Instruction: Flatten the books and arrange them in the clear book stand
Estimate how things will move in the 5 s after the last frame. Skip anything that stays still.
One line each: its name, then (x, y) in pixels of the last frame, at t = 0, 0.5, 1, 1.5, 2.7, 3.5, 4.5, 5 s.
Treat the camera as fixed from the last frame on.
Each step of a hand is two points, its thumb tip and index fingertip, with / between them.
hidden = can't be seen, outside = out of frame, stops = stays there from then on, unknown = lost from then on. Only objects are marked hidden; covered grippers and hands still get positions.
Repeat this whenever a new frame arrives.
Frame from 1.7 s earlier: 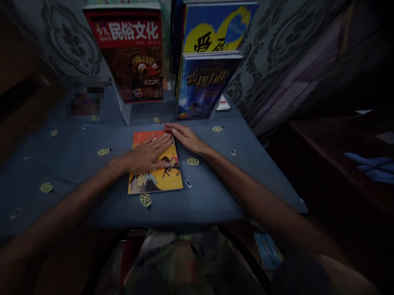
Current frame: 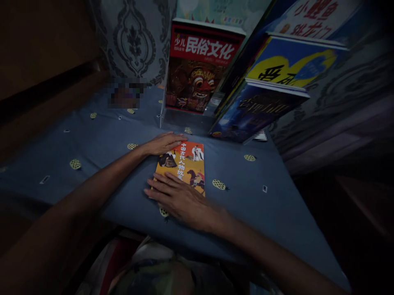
orange and yellow paperback book: (179, 174) (179, 174) (179, 174) (183, 164) (177, 167) (179, 168) (179, 161) (179, 161)
left hand: (182, 143)/(188, 140) (182, 142)/(188, 139) (183, 138)/(187, 135) (182, 138)/(188, 135) (203, 167)/(195, 162) (203, 168)/(195, 163) (187, 195)/(202, 170) (190, 188)/(196, 173)
right hand: (160, 203)/(144, 192) (176, 206)/(167, 187) (185, 188)/(177, 170) (197, 148)/(192, 137) (219, 149)/(210, 147) (221, 151)/(216, 162) (201, 156)/(196, 145) (202, 172)/(193, 163)

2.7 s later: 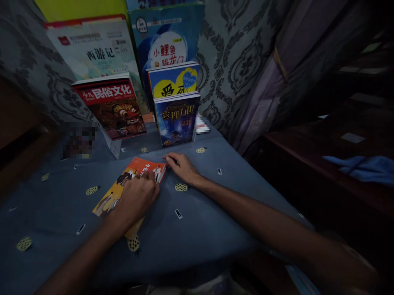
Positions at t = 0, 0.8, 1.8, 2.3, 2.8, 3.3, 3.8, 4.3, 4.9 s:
orange and yellow paperback book: (131, 193) (131, 193) (135, 185) stops
left hand: (155, 181)/(151, 179) (157, 182)/(152, 180) (151, 215)/(156, 184) (150, 207)/(155, 189) (151, 214)/(155, 189) (153, 175)/(157, 163) (142, 167)/(147, 157) (126, 167)/(133, 158) (126, 167)/(133, 159)
right hand: (166, 158)/(160, 160) (161, 162)/(164, 172) (157, 171)/(151, 162) (156, 186)/(149, 181) (153, 210)/(148, 181) (153, 210)/(150, 174) (154, 208)/(149, 179) (141, 175)/(142, 159) (128, 221)/(121, 201)

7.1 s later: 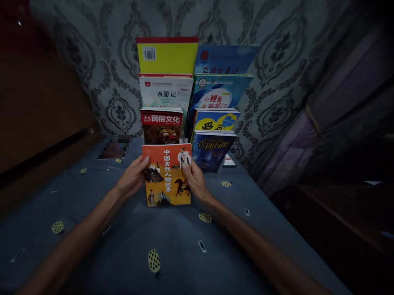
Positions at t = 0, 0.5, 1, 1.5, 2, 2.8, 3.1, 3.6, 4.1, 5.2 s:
orange and yellow paperback book: (167, 175) (164, 207) (166, 215) stops
left hand: (153, 157)/(158, 155) (151, 238)/(162, 213) (152, 242)/(166, 225) (152, 243)/(165, 224) (149, 253)/(164, 216) (177, 256)/(189, 216) (180, 263)/(195, 234) (180, 247)/(192, 218) (162, 190)/(166, 181) (162, 195)/(168, 186)
right hand: (182, 163)/(177, 159) (182, 218)/(171, 207) (165, 213)/(148, 205) (161, 189)/(162, 177) (171, 187)/(171, 176) (178, 186)/(172, 179) (178, 186)/(171, 179) (179, 186)/(173, 179) (180, 187)/(172, 181) outside/(176, 238)

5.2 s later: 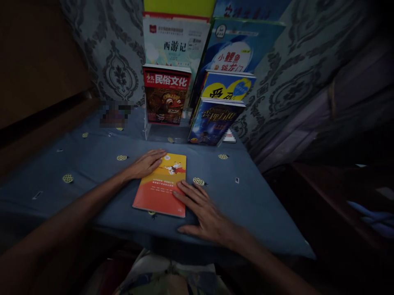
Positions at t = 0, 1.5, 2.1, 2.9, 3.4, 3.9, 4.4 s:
orange and yellow paperback book: (163, 184) (176, 150) (177, 148) (178, 148) (181, 157) (184, 160) (185, 157)
right hand: (179, 231)/(173, 192) (202, 124)/(190, 133) (194, 141)/(187, 140) (194, 143)/(188, 138) (193, 162)/(189, 162) (194, 165)/(191, 169) (193, 165)/(191, 165)

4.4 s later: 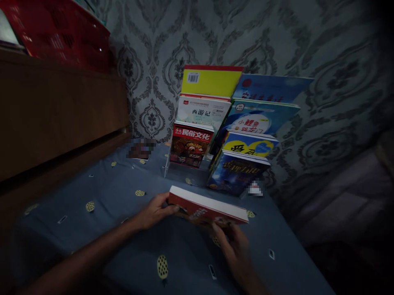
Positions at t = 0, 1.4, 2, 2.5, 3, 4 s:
orange and yellow paperback book: (204, 211) (197, 149) (192, 154) (191, 158) (186, 162) (186, 161)
left hand: (179, 206)/(185, 201) (180, 139)/(181, 140) (178, 143)/(177, 146) (175, 149)/(176, 152) (173, 150)/(172, 152) (192, 169)/(200, 164)
right hand: (213, 224)/(210, 221) (211, 157)/(211, 153) (202, 162)/(202, 156) (202, 163)/(203, 159) (200, 167)/(204, 155) (202, 168)/(202, 155)

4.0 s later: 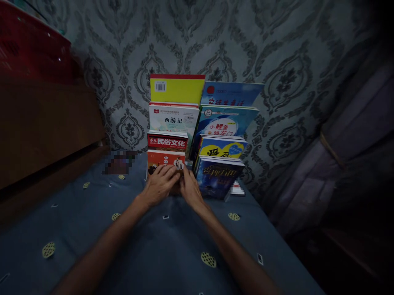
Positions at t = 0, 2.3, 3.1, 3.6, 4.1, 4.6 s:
black book with colorful pictures: (119, 162) hidden (118, 223) (146, 248) (146, 245) (147, 244)
right hand: (182, 177)/(180, 163) (174, 184)/(168, 177) (145, 211)/(136, 206) (133, 248)/(125, 226) (165, 227)/(161, 213) (174, 227)/(168, 214)

